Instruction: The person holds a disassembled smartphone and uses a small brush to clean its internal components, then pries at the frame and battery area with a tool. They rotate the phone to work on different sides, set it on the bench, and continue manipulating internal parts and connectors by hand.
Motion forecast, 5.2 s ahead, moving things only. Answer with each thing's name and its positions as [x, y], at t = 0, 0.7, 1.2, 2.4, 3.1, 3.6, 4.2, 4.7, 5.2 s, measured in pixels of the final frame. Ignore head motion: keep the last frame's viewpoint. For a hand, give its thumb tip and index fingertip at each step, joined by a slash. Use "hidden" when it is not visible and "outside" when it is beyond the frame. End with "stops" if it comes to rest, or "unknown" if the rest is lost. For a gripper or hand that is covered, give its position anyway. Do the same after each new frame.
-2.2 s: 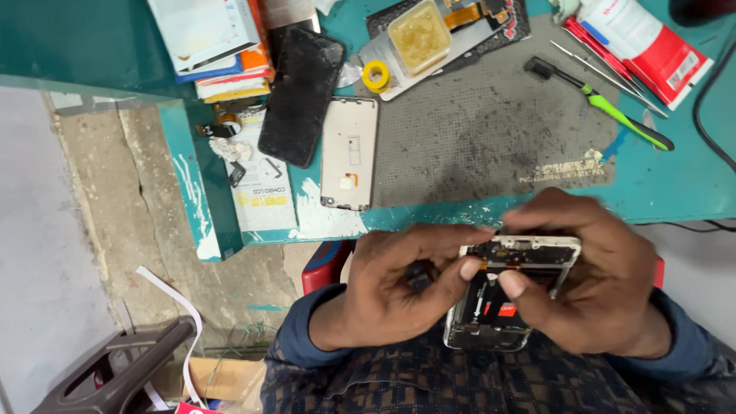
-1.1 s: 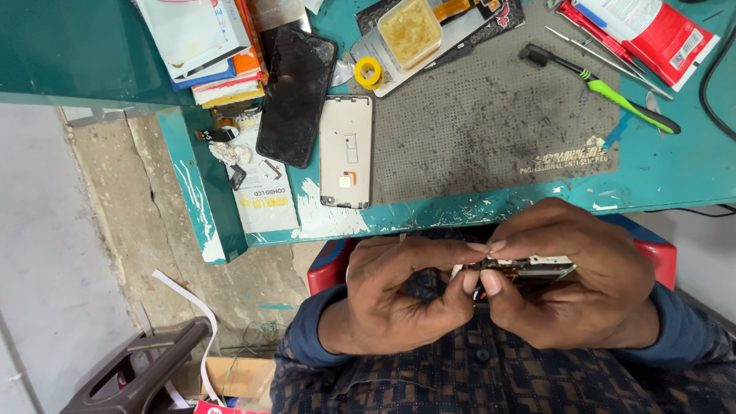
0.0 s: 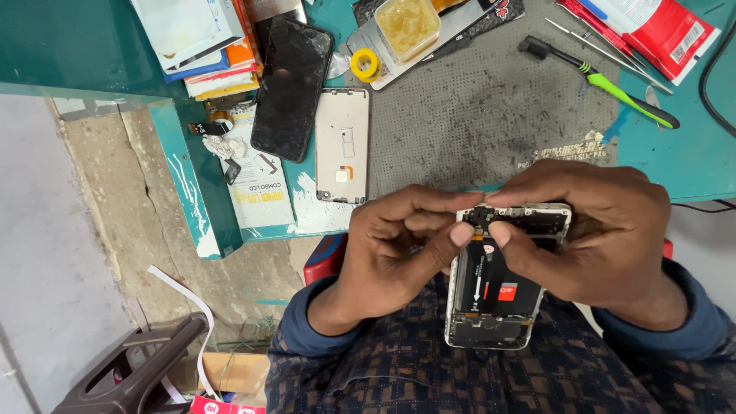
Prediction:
opened white smartphone with exposed battery: [503, 277] [497, 269] [501, 215] [523, 227] [522, 228] [520, 225] [519, 225] [515, 225] [523, 160]
left hand: [459, 233]/[471, 201] [472, 227]/[476, 203] [443, 198]/[430, 174] [442, 215]/[446, 182] [437, 215]/[442, 180] [438, 214]/[442, 181] [441, 212]/[439, 182] [434, 214]/[436, 184] [500, 245]/[474, 180]
right hand: [499, 224]/[503, 196] [486, 239]/[498, 208] [497, 251]/[510, 159] [538, 274]/[548, 200] [534, 272]/[549, 196] [530, 270]/[548, 195] [529, 271]/[547, 196] [534, 274]/[541, 197] [503, 202]/[510, 177]

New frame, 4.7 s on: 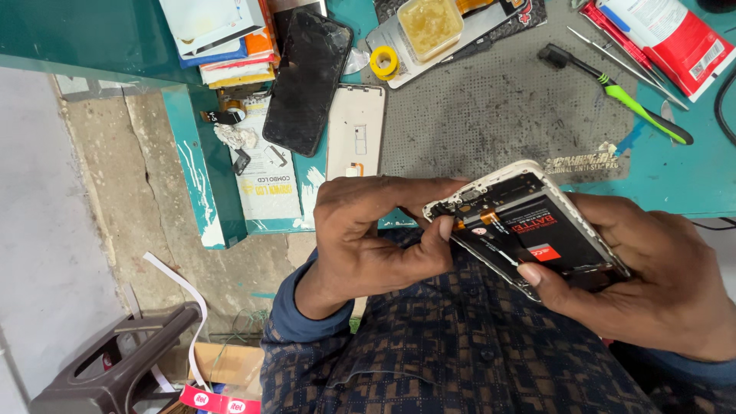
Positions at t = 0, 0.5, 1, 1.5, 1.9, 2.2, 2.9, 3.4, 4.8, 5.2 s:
opened white smartphone with exposed battery: [526, 231] [536, 167] [485, 189] [441, 196] [443, 209] [444, 211] [446, 223] [448, 223] [444, 212] [443, 211]
left hand: [446, 216]/[451, 186] [508, 251]/[487, 184] [407, 228]/[427, 177] [430, 231]/[375, 144] [428, 242]/[377, 157] [427, 245]/[378, 162] [427, 260]/[381, 177] [427, 260]/[382, 176] [432, 248]/[381, 158] [432, 247]/[381, 158]
right hand: [539, 281]/[550, 205] [513, 208]/[522, 184] [561, 170]/[586, 105] [564, 182]/[584, 138] [566, 191]/[587, 153] [565, 190]/[582, 157] [577, 191]/[585, 168] [577, 188]/[588, 165] [557, 189]/[574, 154] [554, 184]/[565, 156]

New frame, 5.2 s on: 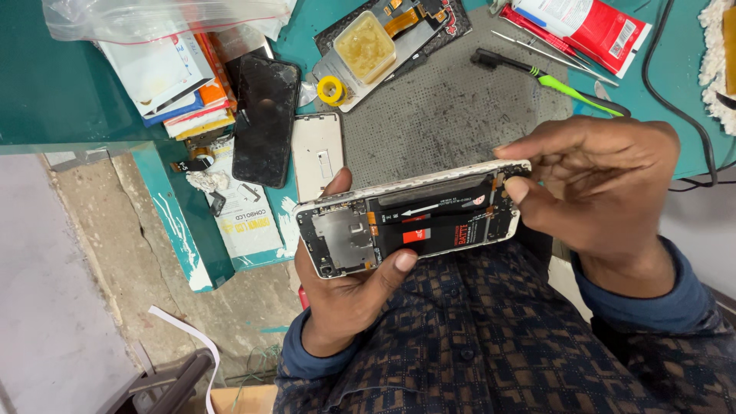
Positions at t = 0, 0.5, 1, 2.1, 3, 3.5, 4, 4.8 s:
opened white smartphone with exposed battery: [412, 219] [413, 222] [413, 225] [417, 209] [412, 206] [421, 205] [430, 203] [427, 196]
left hand: [408, 254]/[346, 178] [408, 260]/[345, 185] [407, 264]/[347, 191] [415, 248]/[349, 178] [411, 227]/[369, 182] [424, 224]/[381, 179] [431, 225]/[391, 178] [423, 216]/[388, 162]
right hand: [511, 175]/[514, 148] [509, 176]/[514, 147] [515, 183]/[519, 155] [508, 156]/[496, 126] [462, 177]/[445, 168] [472, 173]/[457, 158] [484, 162]/[473, 157] [486, 159]/[476, 150]

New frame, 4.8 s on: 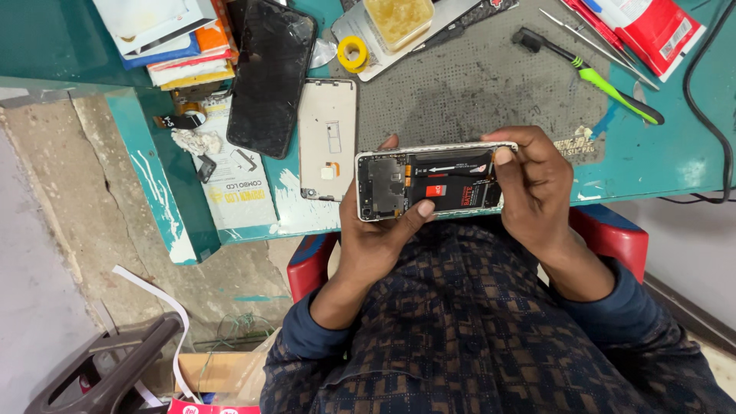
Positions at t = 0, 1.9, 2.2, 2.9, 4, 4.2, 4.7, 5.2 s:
opened white smartphone with exposed battery: [434, 182] [362, 195] [373, 207] [378, 198] [388, 195] [389, 193] [381, 181] [355, 164]
dark solvent bottle with white and yellow label: hidden hidden outside [731, 79] [688, 104] [690, 93] outside outside
left hand: [429, 203]/[395, 141] [367, 263]/[272, 165] [382, 275]/[276, 178] [390, 263]/[290, 174] [401, 256]/[308, 175] [404, 254]/[311, 170] [392, 238]/[305, 146] [358, 182]/[308, 104]

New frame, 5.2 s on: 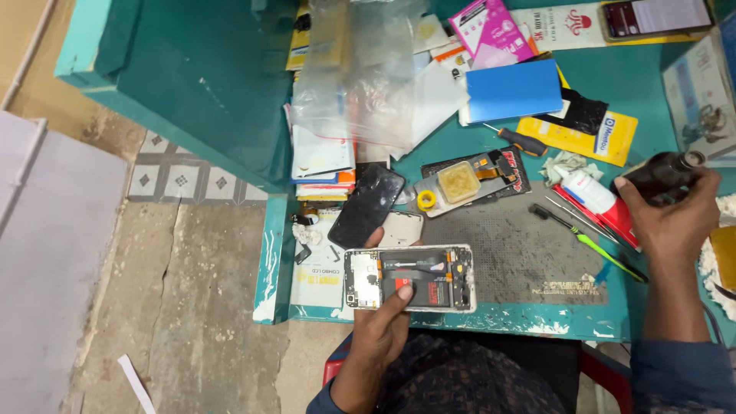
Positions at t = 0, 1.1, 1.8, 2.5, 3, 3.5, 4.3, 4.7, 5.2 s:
opened white smartphone with exposed battery: [409, 278] [423, 264] [442, 274] [439, 268] [435, 267] [432, 286] [421, 293] [427, 290] [430, 293]
green and black toothbrush: [588, 241] [614, 240] [622, 256] [615, 245] [605, 247] [584, 288] [579, 315] [609, 330] [608, 318]
left hand: [411, 291]/[382, 231] [435, 284]/[419, 226] [458, 295]/[435, 235] [459, 289]/[435, 231] [463, 283]/[423, 223] [475, 305]/[464, 268] [468, 311]/[452, 273] [469, 309]/[461, 280] [469, 318]/[444, 272]
right hand: [612, 174]/[682, 160] [607, 252]/[606, 238] [622, 245]/[603, 271] [605, 246]/[602, 235] [604, 249]/[599, 238] [550, 282]/[562, 277] [506, 310]/[510, 279] [534, 318]/[533, 299] [529, 311]/[529, 287]

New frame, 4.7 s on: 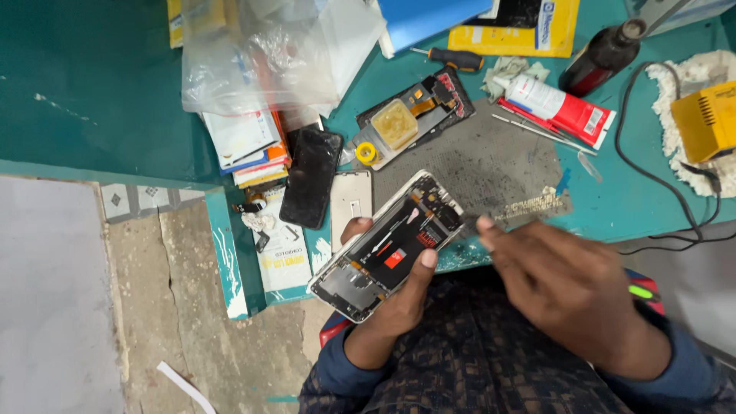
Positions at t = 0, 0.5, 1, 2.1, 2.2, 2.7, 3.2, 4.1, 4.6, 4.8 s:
opened white smartphone with exposed battery: [388, 246] [394, 247] [386, 250] [397, 255] [394, 249] [402, 252] [391, 241] [397, 243] [396, 246] [403, 248]
green and black toothbrush: [550, 252] [546, 244] [602, 266] [544, 240] [567, 250] [547, 230] [546, 245] [553, 245] [567, 252] [554, 234]
left hand: [434, 253]/[418, 227] [437, 261]/[404, 222] [431, 266]/[430, 240] [447, 261]/[439, 235] [442, 256]/[425, 224] [452, 263]/[439, 234] [438, 252]/[416, 219] [440, 266]/[400, 215] [440, 259]/[428, 229] [446, 264]/[435, 233]
right hand: [496, 247]/[490, 229] [489, 241]/[481, 219] [526, 257]/[524, 239] [486, 240]/[480, 223] [493, 241]/[486, 223] [485, 233]/[481, 216] [483, 245]/[473, 224] [490, 239]/[490, 223] [494, 240]/[493, 226] [491, 229]/[490, 211]

